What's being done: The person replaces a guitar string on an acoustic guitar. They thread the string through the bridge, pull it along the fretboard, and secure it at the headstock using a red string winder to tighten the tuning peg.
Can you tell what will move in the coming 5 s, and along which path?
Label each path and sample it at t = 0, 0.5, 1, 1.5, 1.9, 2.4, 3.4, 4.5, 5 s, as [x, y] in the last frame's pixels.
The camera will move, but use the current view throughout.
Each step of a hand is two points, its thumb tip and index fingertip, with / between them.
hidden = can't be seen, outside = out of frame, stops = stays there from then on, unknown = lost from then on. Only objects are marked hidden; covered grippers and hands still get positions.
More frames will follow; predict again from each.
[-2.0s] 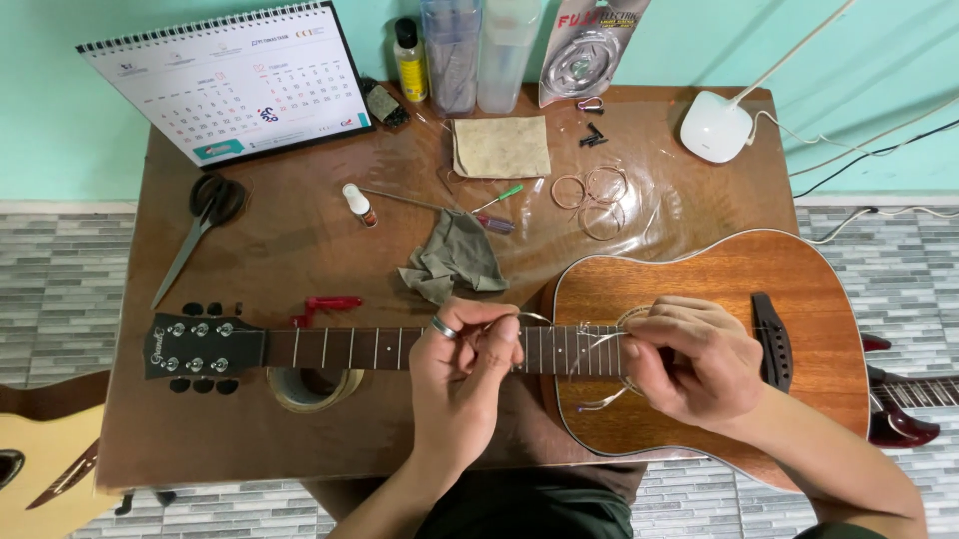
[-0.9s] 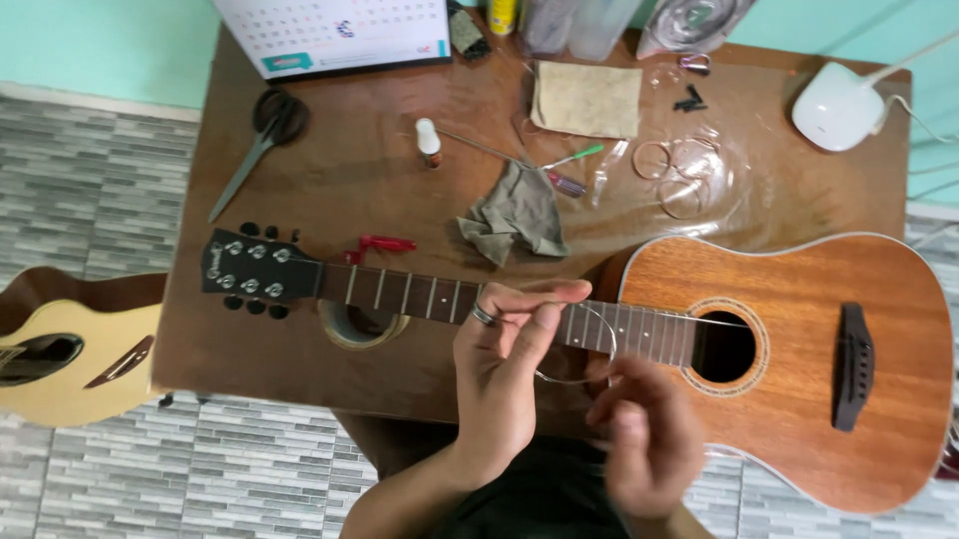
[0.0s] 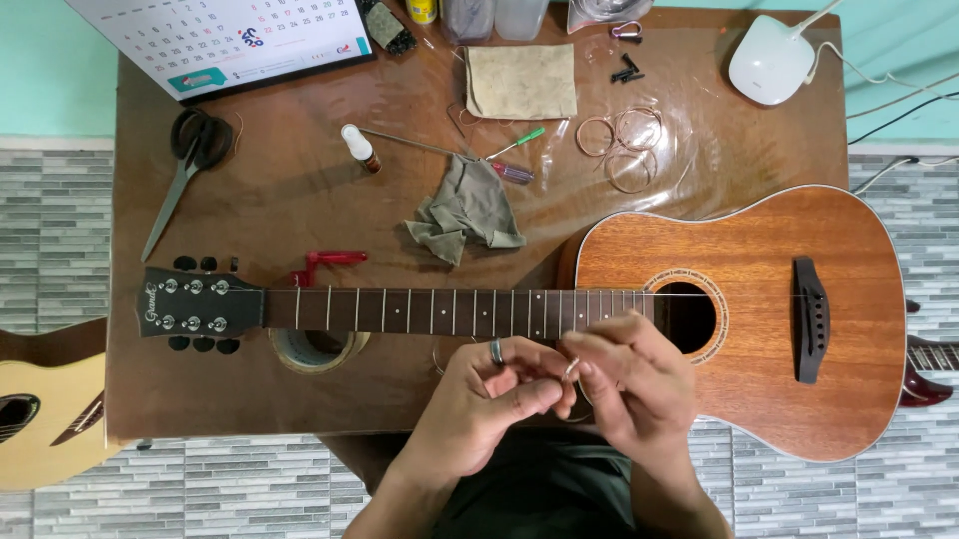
thicker bronze guitar string: [577, 389] [578, 387] [509, 410] [503, 420] [467, 419] [489, 422] [498, 434] [503, 443] [488, 424]
thinner coiled guitar string: [454, 356] [454, 356] [454, 356] [454, 393] [455, 431] [513, 425] [545, 400] [569, 339] [531, 356]
left hand: [560, 392]/[569, 377] [571, 376]/[568, 368] [496, 389]/[497, 386] [457, 348]/[454, 353] [423, 409]/[431, 406] [445, 407]/[451, 410] [503, 406]/[508, 397] [509, 397]/[517, 397] [485, 378]/[495, 380]
right hand: [578, 364]/[573, 338] [595, 375]/[577, 367] [542, 401]/[531, 389] [502, 393]/[494, 390] [501, 422]/[492, 394] [528, 439]/[513, 428] [577, 375]/[569, 385] [612, 321]/[594, 322] [538, 359]/[521, 355]

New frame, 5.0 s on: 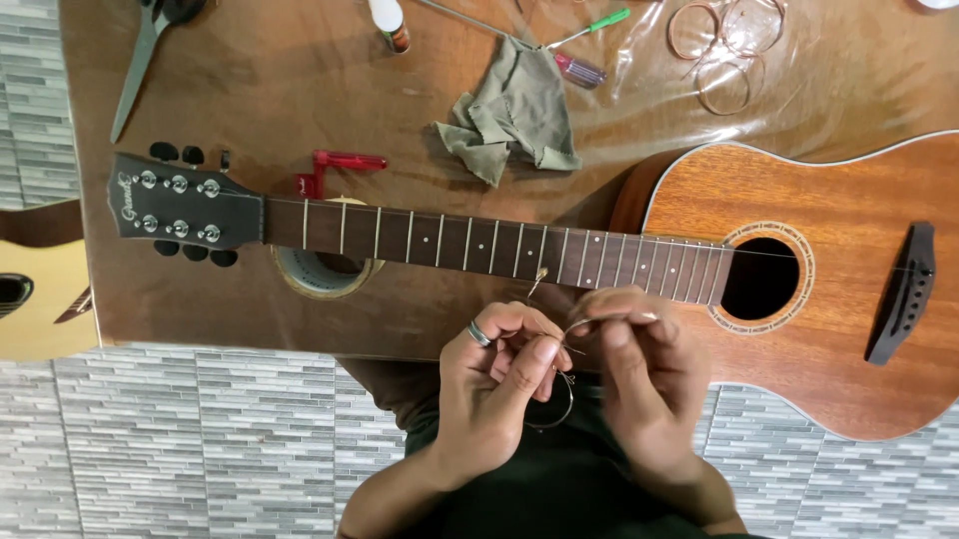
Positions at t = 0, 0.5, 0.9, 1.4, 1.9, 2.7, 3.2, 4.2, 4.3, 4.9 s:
thicker bronze guitar string: [545, 397] [548, 385] [537, 377] [539, 380] [537, 374] [563, 309] [526, 277] [515, 309] stops
thinner coiled guitar string: [607, 322] [660, 350] [629, 356] [635, 369] [639, 369] [688, 317] [626, 353] [643, 343] stops
left hand: [548, 343]/[556, 343] [534, 335]/[542, 325] [505, 335]/[510, 332] [494, 342]/[494, 338] [487, 339]/[489, 338] [570, 362]/[557, 352] [549, 332]/[532, 311] [576, 363]/[550, 329] stops
right hand: [616, 326]/[594, 318] [603, 365]/[605, 382] [581, 399]/[571, 404] [591, 413]/[580, 409] [581, 394]/[572, 383] [617, 320]/[608, 329] [566, 358]/[557, 342] [585, 362]/[592, 382] [588, 363]/[594, 387] [594, 360]/[598, 384]

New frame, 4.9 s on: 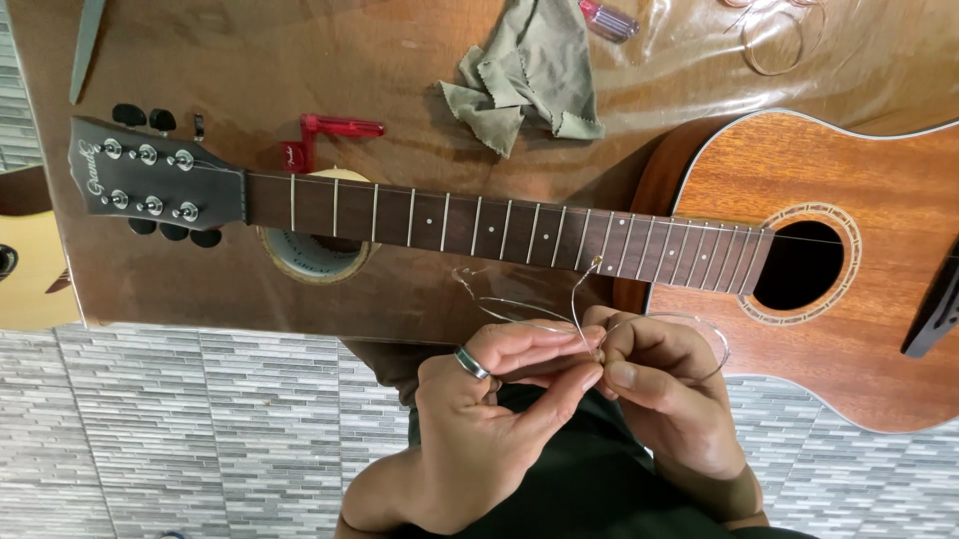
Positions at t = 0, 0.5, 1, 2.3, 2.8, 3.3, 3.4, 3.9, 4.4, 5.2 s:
thicker bronze guitar string: [527, 311] [530, 308] [510, 317] [521, 307] [544, 379] [585, 356] [591, 358] [646, 393] [738, 474] [790, 474]
thinner coiled guitar string: [679, 344] [677, 346] [638, 350] hidden [557, 320] stops
left hand: [600, 375]/[572, 338] [602, 372]/[573, 335] [571, 363]/[545, 335] [510, 358]/[515, 362] [526, 341]/[524, 328] [591, 357]/[616, 338] [566, 343]/[597, 350] [631, 347]/[665, 354] [729, 415]/[742, 417] [793, 445]/[843, 452]
right hand: [618, 370]/[620, 394] [616, 367]/[621, 392] [568, 361]/[570, 381] [547, 363]/[558, 333] [597, 357]/[594, 345] [605, 325]/[602, 310] [608, 326]/[607, 306] [674, 348]/[680, 337] [821, 499]/[811, 480] [834, 459]/[817, 444]

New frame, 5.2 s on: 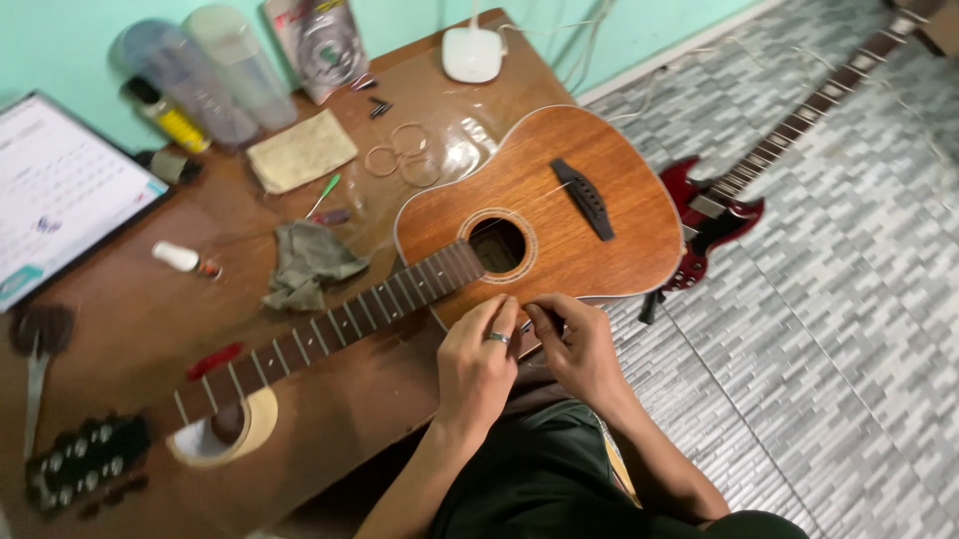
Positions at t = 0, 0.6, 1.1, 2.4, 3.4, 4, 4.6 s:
thicker bronze guitar string: [524, 332] [497, 408] [452, 423] [462, 430] [435, 445] [452, 454] [451, 469]
left hand: [514, 317]/[519, 298] [484, 388]/[494, 394] [396, 428]/[419, 455] [419, 456]/[451, 460] [395, 462]/[420, 482] [436, 473]/[469, 486] [441, 467]/[461, 493]
right hand: [528, 306]/[520, 307] [493, 379]/[495, 389] [471, 386]/[471, 394] [490, 399]/[477, 409] [500, 416]/[497, 428] [454, 448]/[439, 436] [465, 444]/[454, 448]

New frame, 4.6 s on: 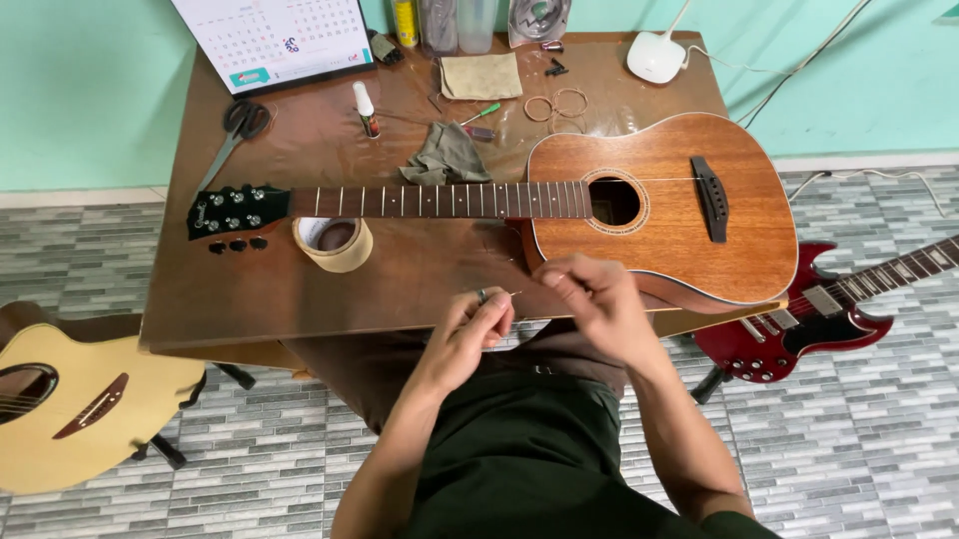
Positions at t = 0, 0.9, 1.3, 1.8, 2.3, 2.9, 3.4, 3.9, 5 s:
thicker bronze guitar string: [517, 299] [521, 318] [538, 302] [540, 303] [525, 310] [531, 316] [523, 303] [522, 367] [532, 336]
left hand: [507, 299]/[510, 335] [505, 299]/[493, 336] [517, 314]/[507, 281] [526, 309]/[527, 303] [509, 302]/[526, 295] [517, 310]/[528, 315] [406, 294]/[416, 301] [485, 298]/[492, 297] [487, 328]/[494, 332]
right hand: [545, 275]/[533, 275] [622, 324]/[610, 298] [576, 300]/[565, 292] [569, 307]/[558, 297] [540, 308]/[532, 312] [540, 307]/[541, 306] [617, 276]/[605, 281] [523, 322]/[529, 313] [586, 346]/[566, 330]

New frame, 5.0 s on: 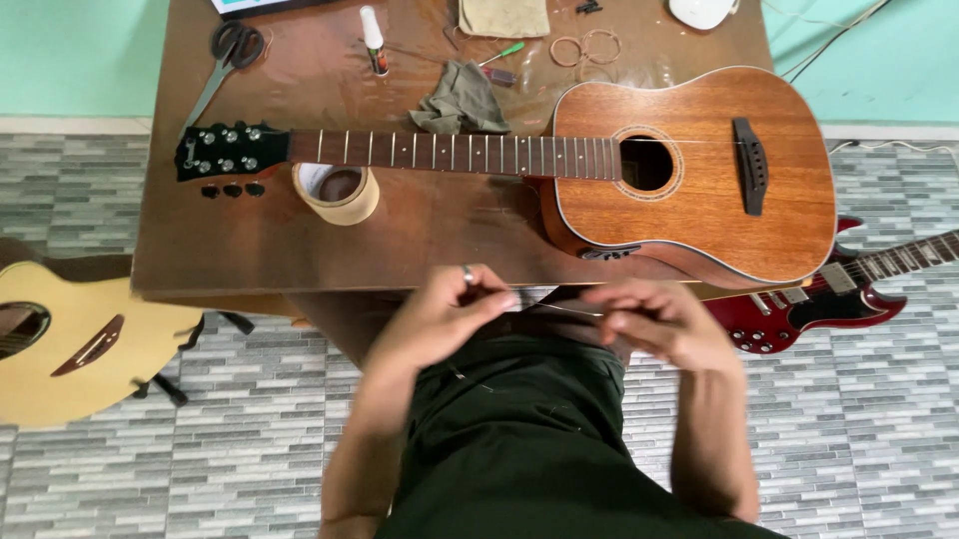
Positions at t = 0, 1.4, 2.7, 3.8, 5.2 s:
thicker bronze guitar string: [554, 308] [507, 210] [526, 166] [528, 130] [556, 123]
left hand: [509, 298]/[514, 301] [369, 244]/[378, 233] [325, 198]/[336, 190] [322, 189]/[330, 182] [324, 174]/[319, 168]
right hand: [611, 321]/[590, 303] [779, 153]/[774, 142] [777, 148]/[769, 124] [792, 143]/[783, 125] outside

